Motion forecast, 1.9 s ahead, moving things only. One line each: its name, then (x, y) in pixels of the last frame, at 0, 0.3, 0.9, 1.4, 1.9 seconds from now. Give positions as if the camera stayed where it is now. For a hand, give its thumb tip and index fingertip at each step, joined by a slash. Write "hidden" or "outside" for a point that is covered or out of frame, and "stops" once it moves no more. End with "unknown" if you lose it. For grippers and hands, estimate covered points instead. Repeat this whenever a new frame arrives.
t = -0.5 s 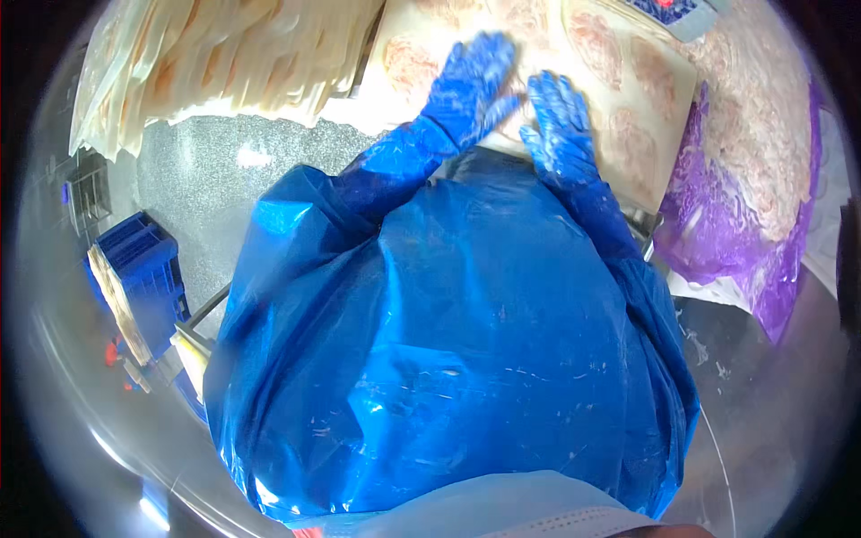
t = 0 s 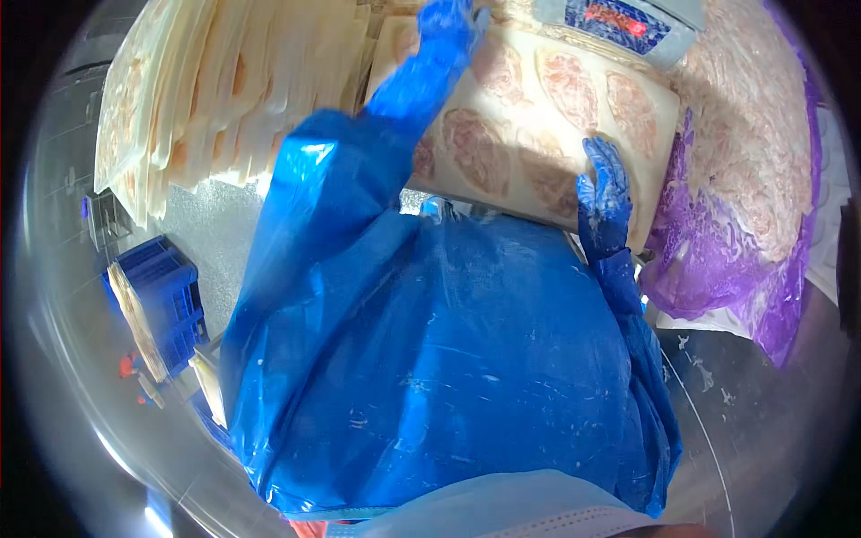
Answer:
left hand: (476, 14)/outside outside (528, 58)/(533, 59) (583, 178)/(599, 161) (582, 178)/(600, 168)
right hand: (580, 176)/(587, 145) (614, 187)/(612, 165) (683, 240)/(685, 222) (603, 193)/(617, 183) (591, 189)/(606, 180)

